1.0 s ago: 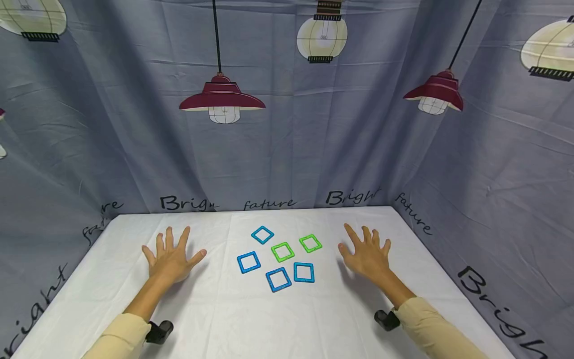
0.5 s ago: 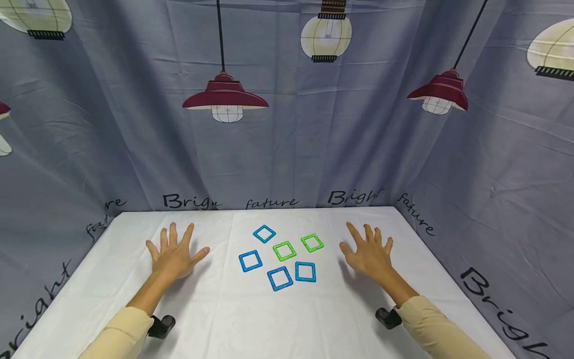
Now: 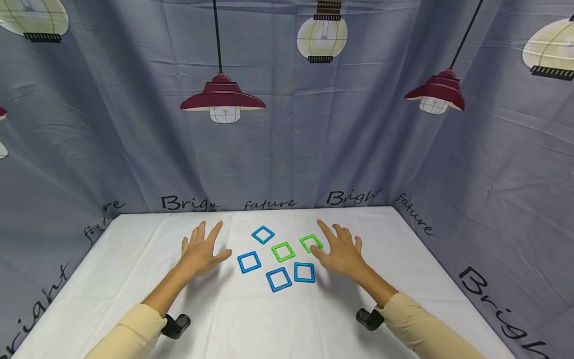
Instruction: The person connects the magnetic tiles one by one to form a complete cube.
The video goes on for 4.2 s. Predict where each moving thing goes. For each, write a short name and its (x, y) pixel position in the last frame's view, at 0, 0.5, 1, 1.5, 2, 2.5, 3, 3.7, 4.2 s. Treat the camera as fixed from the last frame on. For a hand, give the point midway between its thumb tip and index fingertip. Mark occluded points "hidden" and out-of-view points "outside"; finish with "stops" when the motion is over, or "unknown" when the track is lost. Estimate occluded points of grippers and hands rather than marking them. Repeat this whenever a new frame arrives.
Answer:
blue square magnetic tile: (248, 262) (248, 262) (248, 262) (249, 261) (242, 272) stops
blue square magnetic tile: (278, 279) (278, 279) (278, 279) (278, 279) (274, 276) (266, 275) stops
left hand: (231, 238) (248, 246) (253, 259) (253, 263) (246, 273) (245, 278) (245, 278) (244, 279) (245, 274)
right hand: (323, 235) (293, 255) (283, 275) (285, 280) (281, 277) (272, 274) stops

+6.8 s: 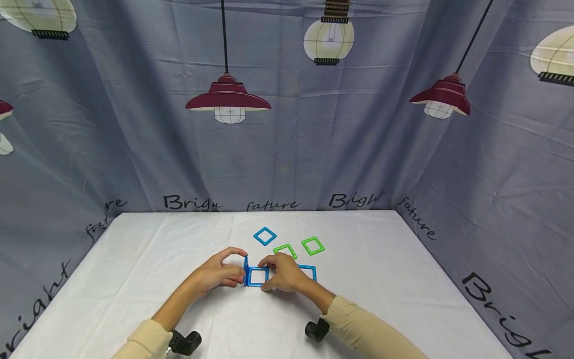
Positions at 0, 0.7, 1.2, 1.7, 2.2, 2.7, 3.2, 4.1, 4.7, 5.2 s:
blue square magnetic tile: (265, 236) (265, 236) (265, 236) (265, 236) (263, 241) (258, 255) (258, 258) stops
right hand: (266, 279) (276, 245) (277, 235) (276, 237) (274, 242) (269, 255) stops

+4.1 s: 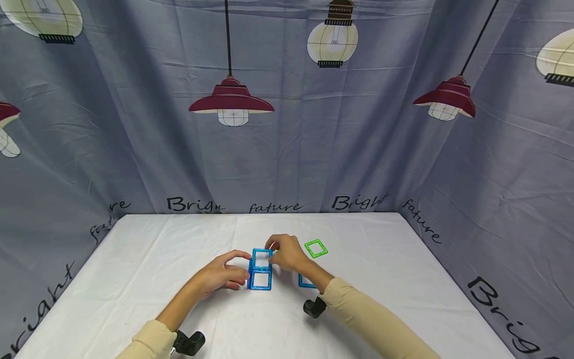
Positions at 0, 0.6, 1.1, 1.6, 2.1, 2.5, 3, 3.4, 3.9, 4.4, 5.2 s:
blue square magnetic tile: (308, 278) (308, 278) (308, 278) (308, 278) (308, 278) (308, 278) (308, 278) (308, 278) (300, 280) (287, 282) (283, 282)
right hand: (274, 255) (277, 255) (276, 258) (277, 258) (285, 256) (307, 260) (320, 276) (319, 280) (309, 283) (297, 284) (292, 285)

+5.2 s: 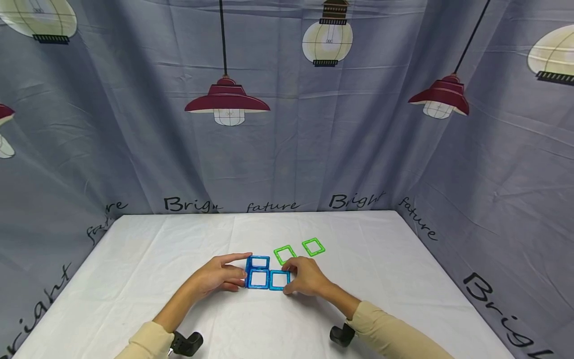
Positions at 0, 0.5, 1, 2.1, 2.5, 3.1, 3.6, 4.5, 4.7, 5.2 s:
blue square magnetic tile: (248, 272) (248, 273) (248, 272) (249, 272) (249, 272) (248, 272) (249, 273) (260, 280) stops
blue square magnetic tile: (280, 280) (280, 279) (280, 279) (272, 272) (270, 272) (270, 272) (269, 265) (261, 257) stops
left hand: (256, 264) (256, 265) (256, 265) (256, 264) (256, 265) (256, 266) (251, 268) (254, 280) (254, 268) (262, 262)
right hand: (290, 283) (289, 281) (292, 282) (276, 269) (274, 269) (277, 271) (278, 265) (276, 256) (277, 256) (294, 249)

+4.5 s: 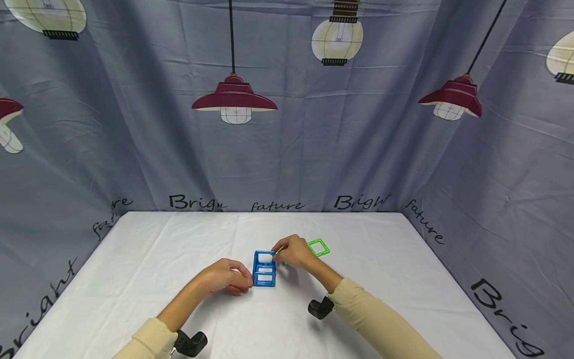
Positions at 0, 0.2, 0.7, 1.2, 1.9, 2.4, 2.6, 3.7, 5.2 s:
green square magnetic tile: (288, 255) (288, 255) (288, 255) (288, 255) (289, 255) (290, 257) (290, 260) (287, 275) (282, 271)
left hand: (258, 280) (259, 268) (266, 262) stops
right hand: (280, 256) (281, 256) (298, 250) (303, 249) (299, 252) (300, 257) (301, 261) (298, 277) (291, 268)

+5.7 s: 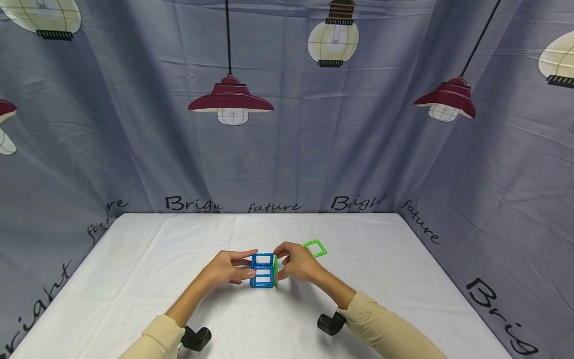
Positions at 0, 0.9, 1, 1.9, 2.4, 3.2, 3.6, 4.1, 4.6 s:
right hand: (281, 267) (281, 267) (281, 267) (279, 266) (282, 262) (323, 237) (323, 247) stops

